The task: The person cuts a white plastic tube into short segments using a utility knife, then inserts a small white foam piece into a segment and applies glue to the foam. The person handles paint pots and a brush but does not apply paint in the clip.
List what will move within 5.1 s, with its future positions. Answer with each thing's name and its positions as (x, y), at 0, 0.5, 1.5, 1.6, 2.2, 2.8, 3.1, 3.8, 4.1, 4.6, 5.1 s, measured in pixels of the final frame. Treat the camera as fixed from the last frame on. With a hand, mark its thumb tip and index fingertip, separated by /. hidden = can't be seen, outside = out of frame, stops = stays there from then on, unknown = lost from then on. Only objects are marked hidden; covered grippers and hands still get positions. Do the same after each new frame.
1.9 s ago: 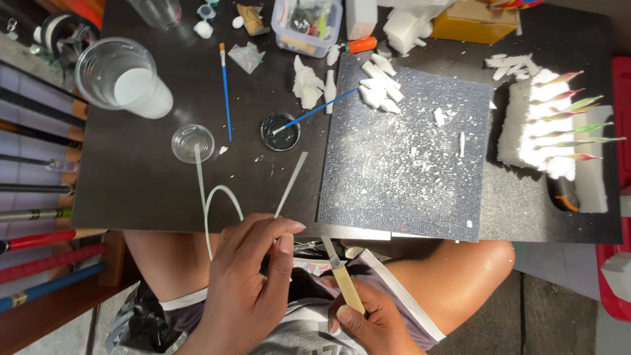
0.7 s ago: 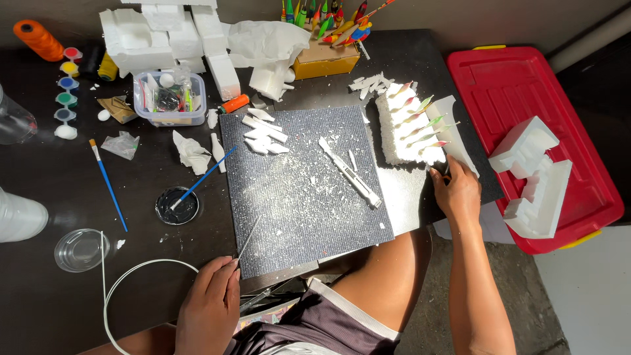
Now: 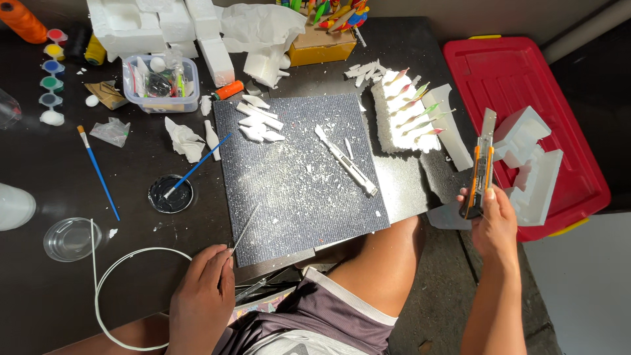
coiled white plastic tube: (144, 296) (159, 285) (158, 285) (158, 284) (159, 286) (161, 290) (160, 291) (159, 290) (162, 290) (158, 285) (157, 284)
orange and black utility knife: (480, 170) (339, 278) (263, 283) (263, 282) (268, 282) (271, 285) (266, 281) (270, 285) (267, 280) (260, 277) (258, 272)
left hand: (228, 262)/(229, 252) (223, 271)/(225, 281) (223, 288)/(232, 265) (225, 285)/(234, 264) (231, 270)/(232, 267) (229, 277)/(235, 273) (233, 268)/(234, 274) (233, 260)/(231, 276) (230, 275)/(236, 276) (222, 279)/(234, 279) (222, 273)/(235, 274)
right hand: (490, 189)/(477, 186) (345, 306)/(342, 280) (284, 311)/(274, 277) (290, 315)/(272, 278) (293, 312)/(274, 274) (296, 319)/(279, 280) (289, 315)/(274, 278) (295, 320)/(279, 282) (293, 317)/(275, 277) (287, 316)/(267, 275) (286, 309)/(265, 270)

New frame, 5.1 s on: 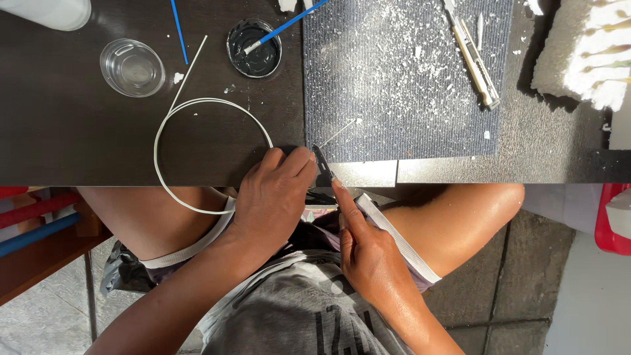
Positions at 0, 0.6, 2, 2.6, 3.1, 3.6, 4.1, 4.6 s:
coiled white plastic tube: (214, 155) (205, 161) (206, 178) (209, 179) (209, 179) (207, 191) (206, 179) (207, 173)
orange and black utility knife: (330, 182) (335, 193) (335, 201) (339, 211) (343, 220) (336, 205) (335, 203) (333, 195)
left hand: (291, 169)/(305, 176) (282, 178)/(295, 179) (301, 169)/(296, 178) (439, 143)/(409, 122) (337, 142)/(344, 131) (282, 200)/(298, 173) (290, 190)/(303, 167) (291, 195)/(304, 174)
right hand: (348, 231)/(338, 182) (349, 226)/(342, 184) (349, 249)/(341, 204) (353, 248)/(347, 245) (350, 248)/(344, 212) (350, 246)/(342, 204) (349, 243)/(343, 203) (352, 242)/(342, 198)

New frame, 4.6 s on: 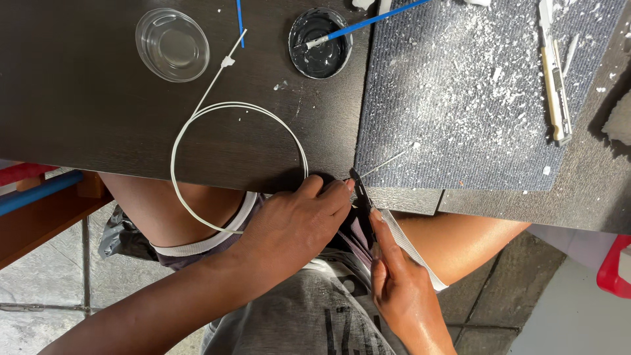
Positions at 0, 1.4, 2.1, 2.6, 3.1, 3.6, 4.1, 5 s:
coiled white plastic tube: (239, 167) (238, 181) (239, 186) (239, 186) (241, 174) (232, 203) (243, 270) (179, 308)
orange and black utility knife: (369, 209) (368, 213) (368, 218) (368, 216) (379, 228) (455, 268) (524, 296) (454, 280)
left hand: (328, 206)/(346, 187) (348, 189)/(344, 200) (354, 186)/(342, 209) (351, 186)/(343, 202) (327, 204)/(352, 176) (346, 256)/(380, 247) (351, 322)/(370, 326) outside
right hand: (381, 262)/(379, 215) (382, 263)/(378, 217) (379, 269)/(377, 223) (378, 269)/(375, 220) (385, 265)/(385, 225) (442, 294)/(438, 260) (442, 297)/(470, 266) (395, 296)/(426, 267)

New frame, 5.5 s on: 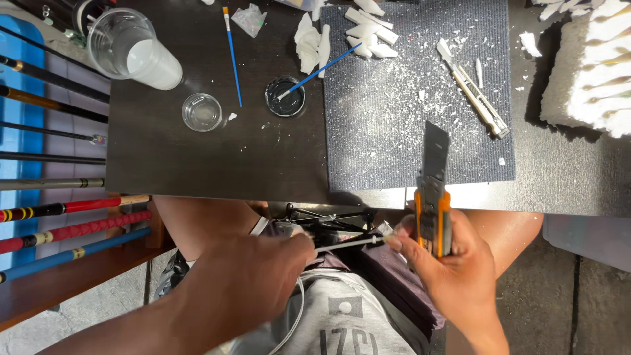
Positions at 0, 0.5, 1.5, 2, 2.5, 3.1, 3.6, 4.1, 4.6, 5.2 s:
coiled white plastic tube: (291, 311) (274, 233) (266, 203) (240, 192) (349, 172) (236, 191) (238, 201) (262, 223) stops
orange and black utility knife: (433, 197) (411, 158) (380, 260) (399, 302) (418, 345) (398, 287) (374, 243) (355, 221) stops
left hand: (281, 259)/(281, 274) (327, 179)/(300, 198) (335, 185)/(304, 199) (331, 180)/(305, 191) (332, 177)/(308, 189) (328, 175)/(301, 194) (330, 179)/(307, 192) (334, 178)/(308, 168) (338, 174)/(319, 121) (339, 173)/(318, 122)
right hand: (398, 240)/(410, 226) (383, 183)/(402, 173) (385, 274)/(388, 256) (398, 316)/(406, 293) outside/(420, 334) (402, 301)/(412, 279) (382, 274)/(377, 241) (359, 258)/(362, 218) (355, 251)/(360, 212) (354, 257)/(361, 217)

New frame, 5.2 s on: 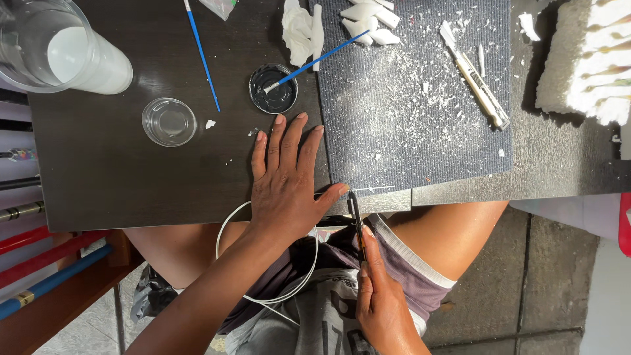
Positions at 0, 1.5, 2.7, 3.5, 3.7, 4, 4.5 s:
left hand: (345, 187)/(318, 131) (340, 187)/(341, 140) stops

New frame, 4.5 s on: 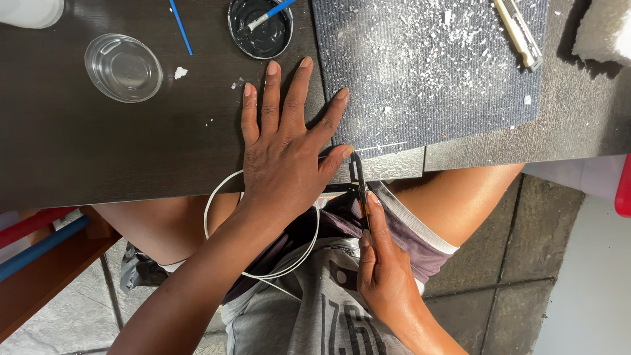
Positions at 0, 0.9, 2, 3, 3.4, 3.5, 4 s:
right hand: (369, 244)/(372, 198) (369, 241)/(375, 198) (366, 232)/(373, 188) (370, 222)/(374, 176) (368, 227)/(374, 180) (367, 227)/(373, 181) (377, 224)/(378, 180)

